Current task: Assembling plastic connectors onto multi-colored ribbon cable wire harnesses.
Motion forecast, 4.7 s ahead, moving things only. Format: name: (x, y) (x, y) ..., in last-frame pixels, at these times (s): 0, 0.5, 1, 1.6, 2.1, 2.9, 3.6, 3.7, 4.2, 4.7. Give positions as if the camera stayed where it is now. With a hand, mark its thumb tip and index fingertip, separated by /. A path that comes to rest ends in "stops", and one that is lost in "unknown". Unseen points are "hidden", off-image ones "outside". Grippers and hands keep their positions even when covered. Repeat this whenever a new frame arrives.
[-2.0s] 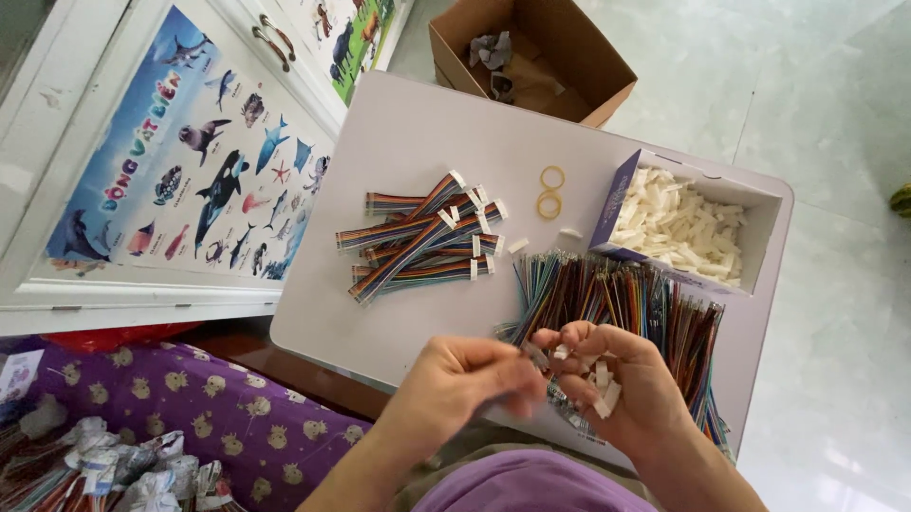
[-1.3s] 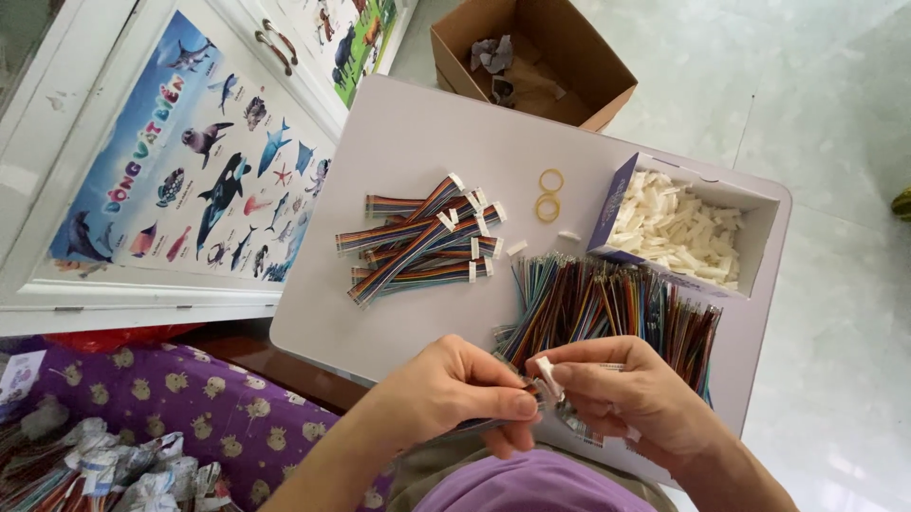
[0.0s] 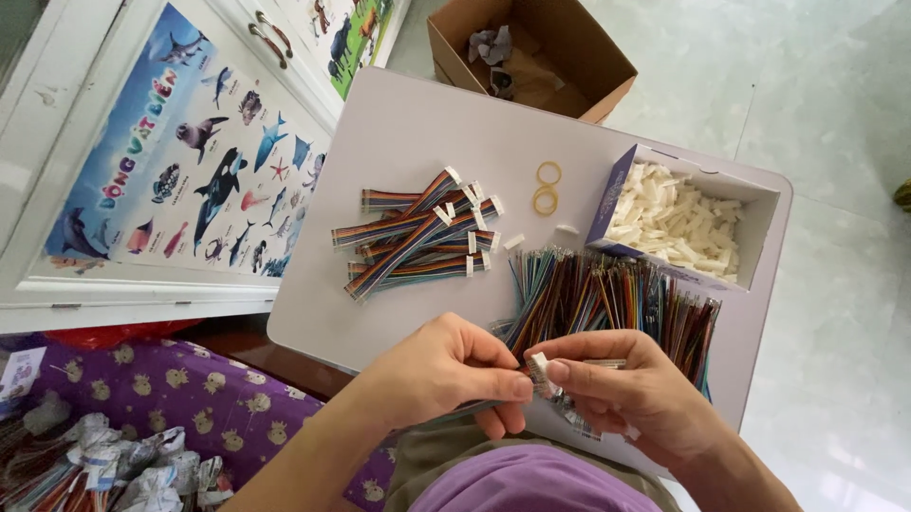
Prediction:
rainbow ribbon cable: (463, 408) (462, 404) (459, 397) (466, 399) (472, 394) (467, 373) (463, 368) (462, 366) (434, 308) (425, 260)
white plastic connector: (542, 373) (539, 370) (533, 356) (541, 356) (543, 357) (546, 350) (546, 349) (548, 348) (506, 280) (466, 215)
handful of white plastic connectors: (621, 412) (600, 360) hidden hidden (611, 409) (609, 414) (607, 418) (612, 415) hidden hidden
left hand: (524, 384)/(524, 396) (525, 384)/(523, 395) (529, 368)/(533, 383) (525, 358)/(528, 378) (518, 345)/(518, 358) (523, 367)/(514, 384) (528, 354)/(516, 366) (530, 351)/(515, 356) (492, 292)/(487, 294) (553, 388)/(554, 366)
right hand: (558, 366)/(536, 364) (543, 360)/(535, 360) (539, 359)/(534, 358) (549, 357)/(537, 353) (549, 354)/(537, 355) (552, 350)/(543, 348) (552, 350)/(541, 347) (555, 346)/(543, 346) (620, 301)/(603, 305) (600, 355)/(599, 381)

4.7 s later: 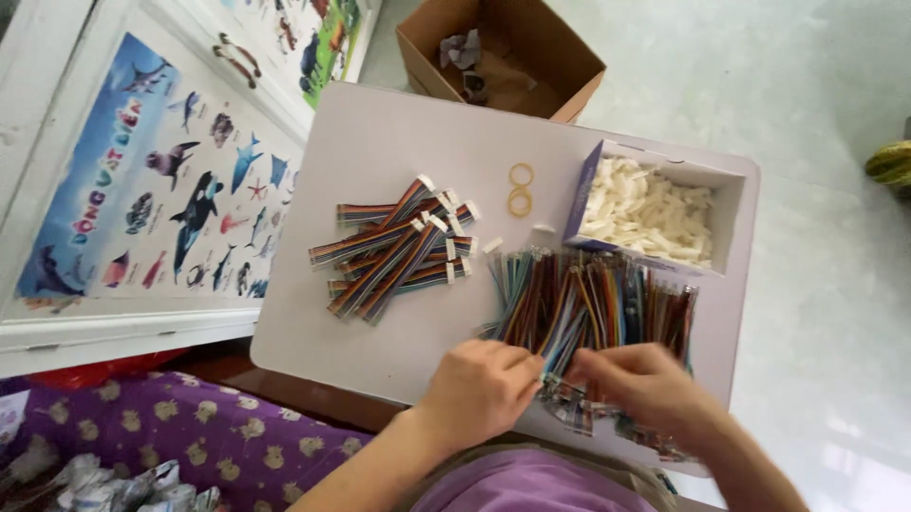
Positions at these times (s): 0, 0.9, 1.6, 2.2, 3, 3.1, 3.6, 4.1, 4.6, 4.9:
rainbow ribbon cable: hidden (551, 352) (563, 363) (552, 315) (505, 395) (523, 416) (515, 416) (509, 413) (489, 421) (476, 400)
handful of white plastic connectors: hidden (610, 443) hidden hidden hidden (628, 406) (621, 404) (615, 403) (597, 388) (590, 382)
left hand: (537, 392)/(537, 370) (493, 332)/(519, 361) (512, 310)/(571, 348) (553, 378)/(577, 366) (514, 318)/(535, 321) (550, 356)/(564, 363) (553, 373)/(564, 374) (545, 369)/(552, 381) (532, 351)/(549, 367) (512, 348)/(528, 357)
right hand: (584, 354)/(585, 380) (572, 398)/(579, 427) (586, 389)/(590, 409) (563, 394)/(555, 406) (556, 404)/(548, 414) (586, 330)/(549, 347) (576, 321)/(547, 341) (572, 319)/(550, 341) (554, 324)/(534, 337) (587, 327)/(547, 317)

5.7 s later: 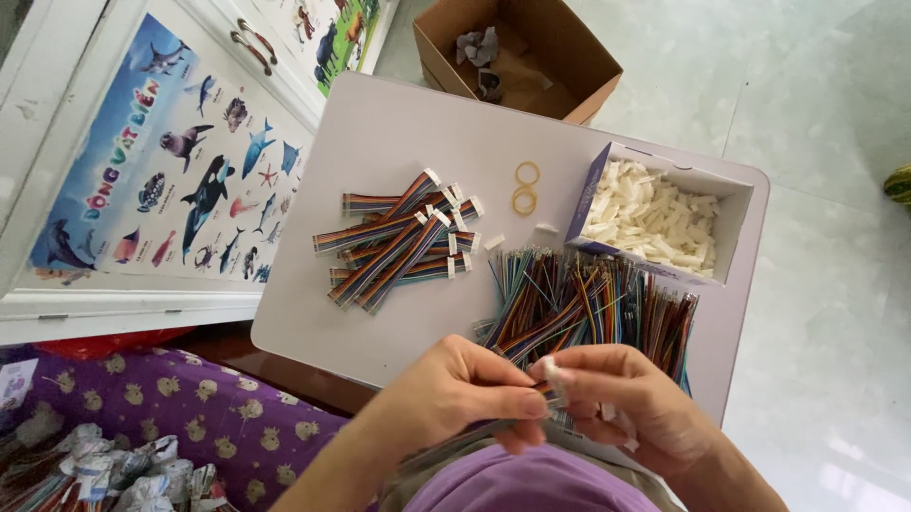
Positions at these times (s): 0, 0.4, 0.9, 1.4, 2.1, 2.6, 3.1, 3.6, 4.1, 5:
rainbow ribbon cable: (473, 422) (465, 417) (463, 415) (461, 416) (455, 402) (460, 401) (466, 397) (463, 406) (459, 394) (459, 374)
white plastic connector: (552, 373) (557, 382) (554, 378) (547, 379) (537, 364) (538, 363) (545, 366) (545, 370) (536, 360) (539, 347)
handful of white plastic connectors: (615, 417) (621, 417) (620, 415) (622, 420) (594, 373) (597, 370) (614, 416) (616, 418) (593, 370) (602, 390)
left hand: (533, 393)/(543, 401) (527, 389)/(528, 405) (525, 384)/(527, 400) (527, 384)/(526, 399) (528, 375)/(531, 389) (522, 373)/(522, 389) (516, 348)/(527, 359) (515, 352)/(519, 360) (519, 354)/(516, 356) (527, 354)/(525, 373)
right hand: (563, 377)/(536, 379) (573, 371)/(542, 368) (570, 367)/(538, 363) (565, 367)/(536, 365) (542, 364)/(530, 360) (542, 371)/(530, 365) (559, 358)/(539, 354) (558, 361)/(543, 359) (552, 362)/(539, 356) (549, 344)/(539, 341)

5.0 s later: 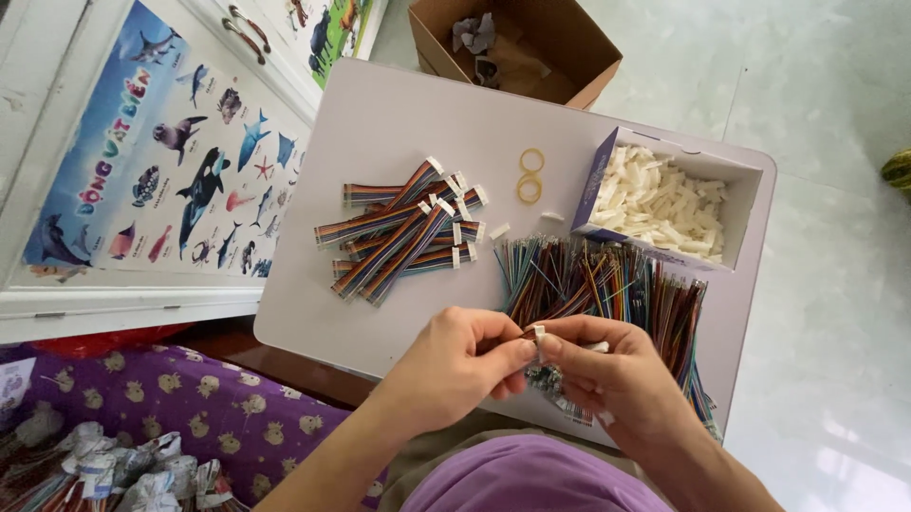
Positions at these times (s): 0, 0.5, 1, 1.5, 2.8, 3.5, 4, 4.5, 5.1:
rainbow ribbon cable: (458, 370) (425, 303) (394, 255) stops
rainbow ribbon cable: hidden hidden (533, 304) (561, 285) (495, 390) (492, 389) (491, 400) (484, 406) (483, 398)
white plastic connector: (539, 341) (498, 264) (452, 243) stops
left hand: (527, 349)/(525, 368) (477, 284)/(480, 270) (506, 325)/(494, 320) (529, 339)/(538, 312) (542, 335)/(546, 350) (542, 330)/(549, 344) (544, 343)/(553, 352) (537, 347)/(546, 361) (532, 338)/(541, 344)
right hand: (549, 339)/(539, 335) (572, 304)/(560, 299) (569, 332)/(549, 336) (570, 324)/(525, 329) (555, 286)/(525, 308) (556, 294)/(534, 306) (553, 292)/(532, 319) (542, 301)/(505, 322) (566, 295)/(575, 356)

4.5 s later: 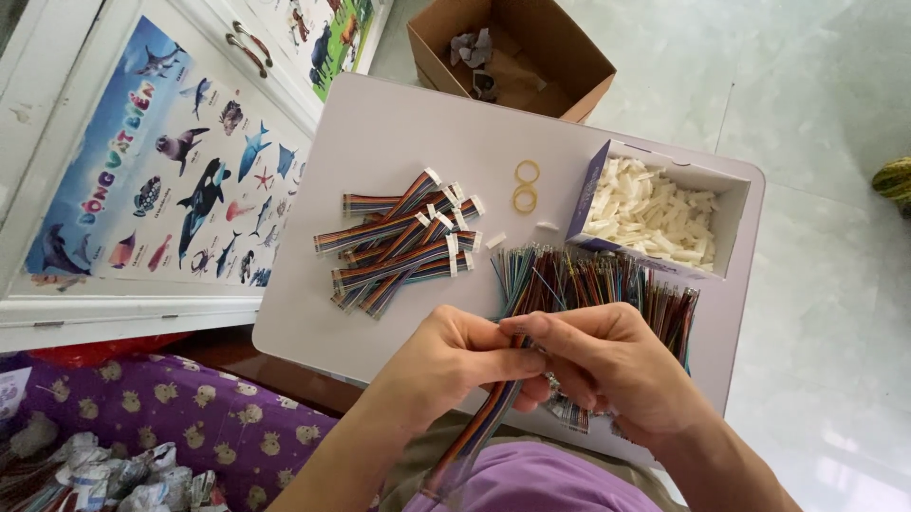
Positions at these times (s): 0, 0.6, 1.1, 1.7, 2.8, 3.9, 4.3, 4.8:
rainbow ribbon cable: (484, 418) (483, 410) (478, 420) (482, 375) (453, 422) (452, 412) (451, 410) (445, 400)
white plastic connector: hidden hidden hidden (561, 334) (540, 386) (536, 381) (533, 377) (521, 370)
handful of white plastic connectors: hidden (604, 396) (595, 388) (584, 379) (618, 413) (620, 422) hidden hidden
left hand: (537, 359)/(546, 373) (532, 349)/(541, 355) (533, 360)/(541, 371) (517, 325)/(537, 331) (517, 403)/(513, 418) (517, 390)/(514, 404) stops
right hand: (542, 312)/(505, 333) (566, 306)/(575, 367) (555, 307)/(512, 346) (583, 283)/(523, 289) (558, 378)/(530, 368) (555, 376)/(529, 363) (551, 370)/(530, 364) (524, 379)/(515, 368)

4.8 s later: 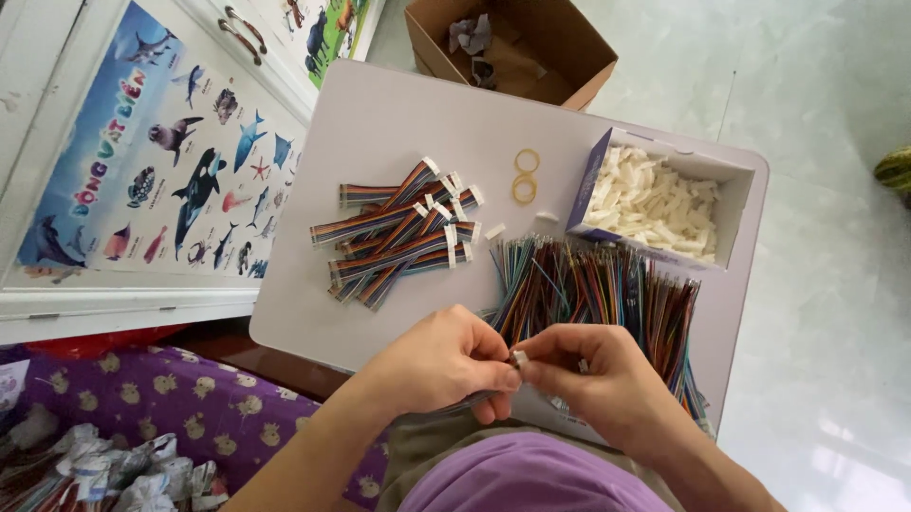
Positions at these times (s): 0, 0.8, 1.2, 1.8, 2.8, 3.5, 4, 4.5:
rainbow ribbon cable: (444, 391) (440, 369) (423, 319) (375, 236) stops
rainbow ribbon cable: hidden hidden hidden (567, 316) (483, 298) (495, 404) (489, 399) (483, 414)
white plastic connector: (521, 361) (531, 339) (505, 288) (424, 198) stops
handful of white plastic connectors: hidden hidden hidden hidden hidden hidden (599, 391) (586, 376)
left hand: (515, 379)/(515, 389) (511, 356)/(498, 360) (483, 307)/(487, 312) (544, 352)/(539, 345) (476, 268)/(498, 282) (541, 346)/(546, 361) (533, 337)/(541, 348) (535, 344)/(543, 364)
right hand: (524, 370)/(514, 360) (537, 342)/(528, 336) (540, 323)/(525, 318) (596, 322)/(576, 330) (520, 384)/(512, 402) (556, 298)/(526, 327) (555, 293)/(539, 338) (531, 311)/(504, 321)

